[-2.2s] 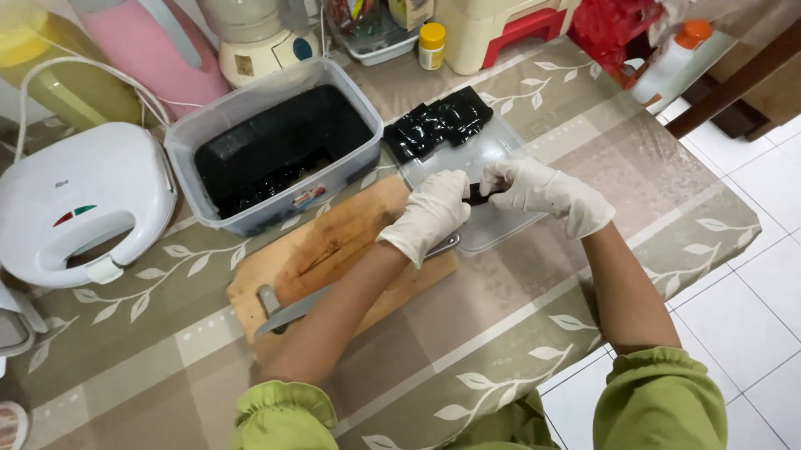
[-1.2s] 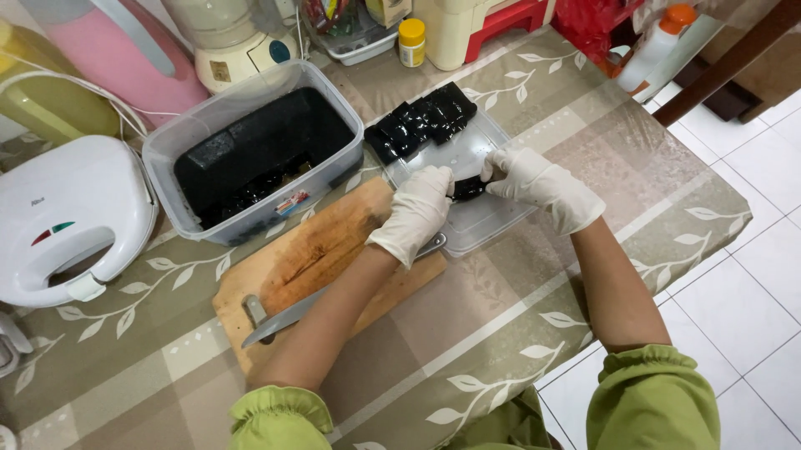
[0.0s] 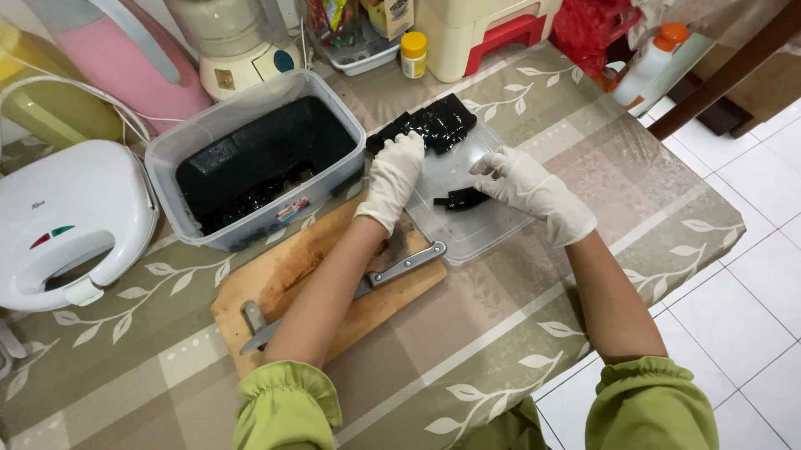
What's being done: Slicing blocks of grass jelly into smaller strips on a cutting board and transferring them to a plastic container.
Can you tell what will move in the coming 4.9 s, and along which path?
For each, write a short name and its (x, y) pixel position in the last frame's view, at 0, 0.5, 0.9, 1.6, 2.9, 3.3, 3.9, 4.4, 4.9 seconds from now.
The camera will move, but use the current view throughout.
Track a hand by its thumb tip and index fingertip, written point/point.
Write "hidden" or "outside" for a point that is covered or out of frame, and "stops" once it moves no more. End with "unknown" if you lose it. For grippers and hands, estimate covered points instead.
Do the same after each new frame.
steel kitchen knife: (359, 288) (359, 288) (359, 288) (359, 288) (359, 288) (359, 288) (359, 288) (353, 281) (348, 222)
black grass jelly piece: (417, 129) (420, 131) (424, 142) (359, 229) (315, 274) (320, 269) (313, 273) stops
left hand: (405, 145)/(409, 135) (405, 134)/(408, 141) (424, 119)/(424, 117) (351, 229)/(353, 216) (283, 290)/(289, 292) (300, 286)/(292, 276) (286, 281)/(273, 266) (285, 280)/(271, 273) (361, 310)/(331, 274)
right hand: (479, 190)/(480, 173) (476, 190)/(475, 173) (462, 174)/(461, 138) (377, 235)/(374, 218) (356, 259)/(347, 257) (363, 256)/(339, 241) (353, 268)/(347, 254) (380, 284)/(355, 281) (351, 232)/(343, 220)

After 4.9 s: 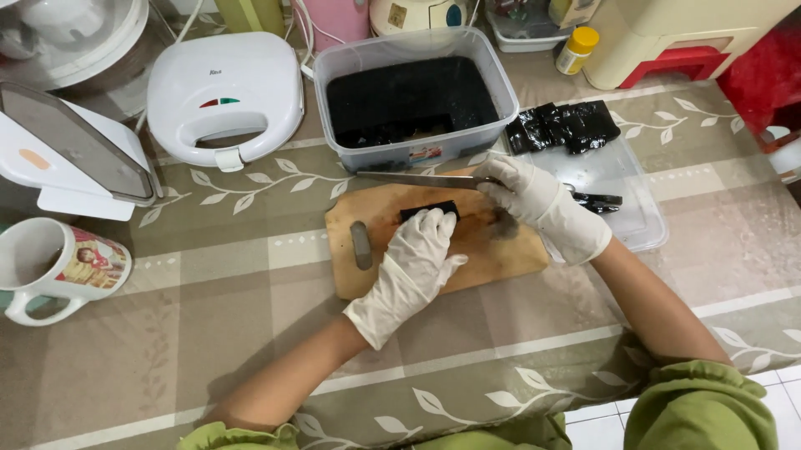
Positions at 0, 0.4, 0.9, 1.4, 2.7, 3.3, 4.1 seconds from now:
steel kitchen knife: (461, 183) (458, 197) (457, 201) (459, 202) (457, 202) (469, 197) (492, 193)
right hand: (478, 189)/(475, 175) (471, 199)/(466, 191) (468, 201)/(472, 196) (468, 202)/(474, 197) (478, 205)/(472, 197) (492, 202)/(484, 192) (505, 190)/(511, 191)

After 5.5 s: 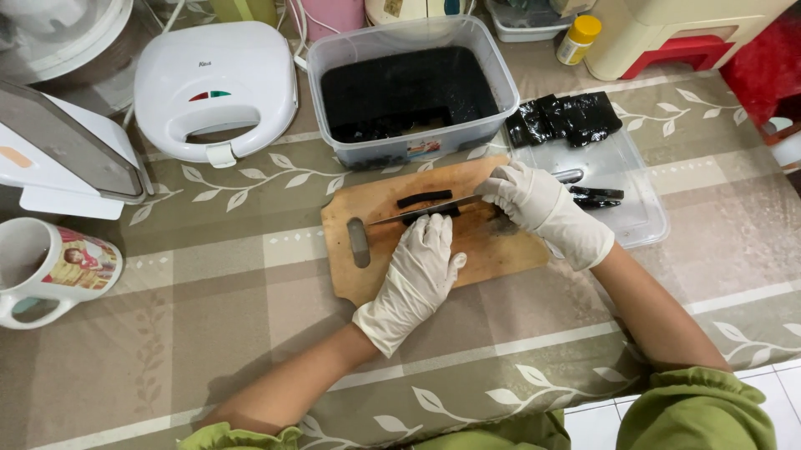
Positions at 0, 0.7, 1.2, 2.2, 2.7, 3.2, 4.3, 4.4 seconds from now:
steel kitchen knife: (471, 200) (469, 201) (467, 204) (503, 190) (480, 216) (437, 245) (445, 246) (445, 246)
left hand: (463, 257)/(447, 216) (463, 257)/(447, 218) (464, 256)/(448, 216) (463, 257)/(445, 217) (418, 185)/(411, 170) (422, 209)/(413, 195) (423, 210)/(416, 202) (422, 207)/(416, 201)
right hand: (491, 200)/(488, 195) (479, 189)/(489, 202) (481, 190)/(485, 203) (521, 189)/(525, 190) (501, 220)/(499, 215) (472, 249)/(451, 238) (458, 206)/(458, 190) (456, 205)/(456, 188)

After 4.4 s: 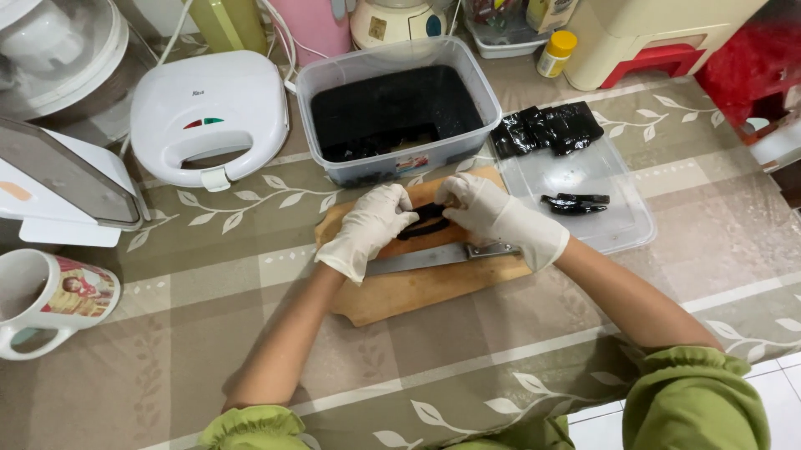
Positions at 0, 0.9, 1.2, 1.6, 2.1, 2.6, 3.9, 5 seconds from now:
black grass jelly strip: (423, 210) (390, 189) (389, 188) (390, 188) (406, 194) (495, 197) (583, 192) (586, 193)
black grass jelly strip: (424, 219) (415, 217) (414, 218) (415, 219) (498, 192) (578, 189) (583, 200) (583, 200)
left hand: (412, 218)/(406, 213) (392, 197)/(387, 190) (391, 197)/(385, 190) (393, 198)/(385, 191) (401, 203)/(397, 199) (492, 202)/(485, 194) (562, 190)/(554, 183) (406, 237)/(400, 229)
right hand: (445, 216)/(445, 199) (436, 218)/(422, 204) (434, 213)/(424, 202) (436, 221)/(426, 210) (513, 184)/(506, 177) (594, 190)/(589, 180) (603, 194)/(595, 182) (438, 230)/(433, 214)

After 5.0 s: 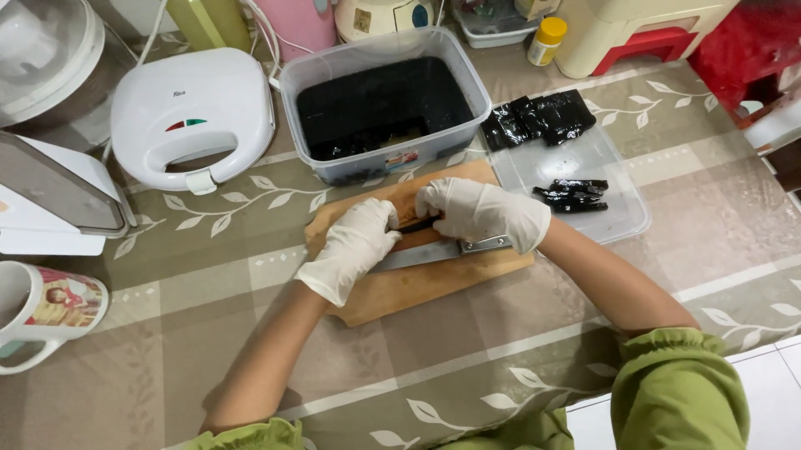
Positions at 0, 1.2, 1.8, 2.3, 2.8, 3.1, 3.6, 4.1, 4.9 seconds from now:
black grass jelly piece: (417, 225) (565, 186) (584, 186) (583, 180) stops
black grass jelly block: (563, 110) (563, 110) (563, 110) (563, 110) (570, 105) (572, 99) (576, 102) (577, 108) (475, 192)
left hand: (398, 235)/(392, 227) (541, 188)/(531, 172) (568, 198)/(560, 182) (567, 137)/(562, 125) (563, 111)/(553, 92) (562, 115)/(558, 97) (565, 113)/(567, 92) (578, 99)/(572, 93) (463, 199)/(454, 189)
right hand: (430, 228)/(424, 211) (591, 195)/(587, 178) (606, 202)/(605, 184) (586, 142)/(593, 131) (564, 133)/(581, 122) (563, 133)/(578, 119) (562, 126)/(576, 115) (579, 122)/(593, 114) (493, 191)/(498, 173)

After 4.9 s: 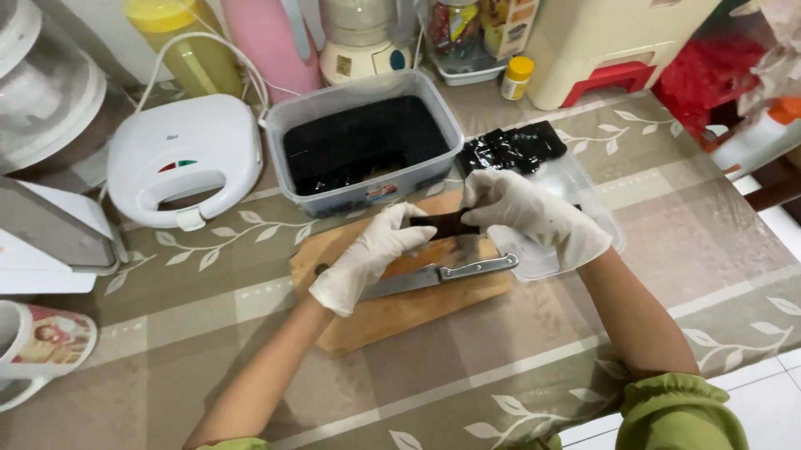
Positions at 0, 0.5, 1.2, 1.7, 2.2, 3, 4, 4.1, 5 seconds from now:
steel kitchen knife: (413, 280) (413, 280) (413, 280) (413, 280) (413, 280) (406, 278) (417, 233) stops
black grass jelly block: (444, 224) (387, 246) (392, 250) (385, 253) stops
left hand: (434, 231)/(427, 221) (380, 258)/(376, 244) (381, 266)/(376, 254) (376, 274)/(369, 247) (364, 268)/(355, 241) (358, 251)/(340, 228) (436, 300)/(410, 252) stops
right hand: (460, 222)/(465, 205) (404, 238)/(398, 224) (420, 250)/(419, 253) (410, 266)/(407, 240) (417, 261)/(413, 240) (443, 276)/(424, 266) (437, 230)/(435, 224) stops

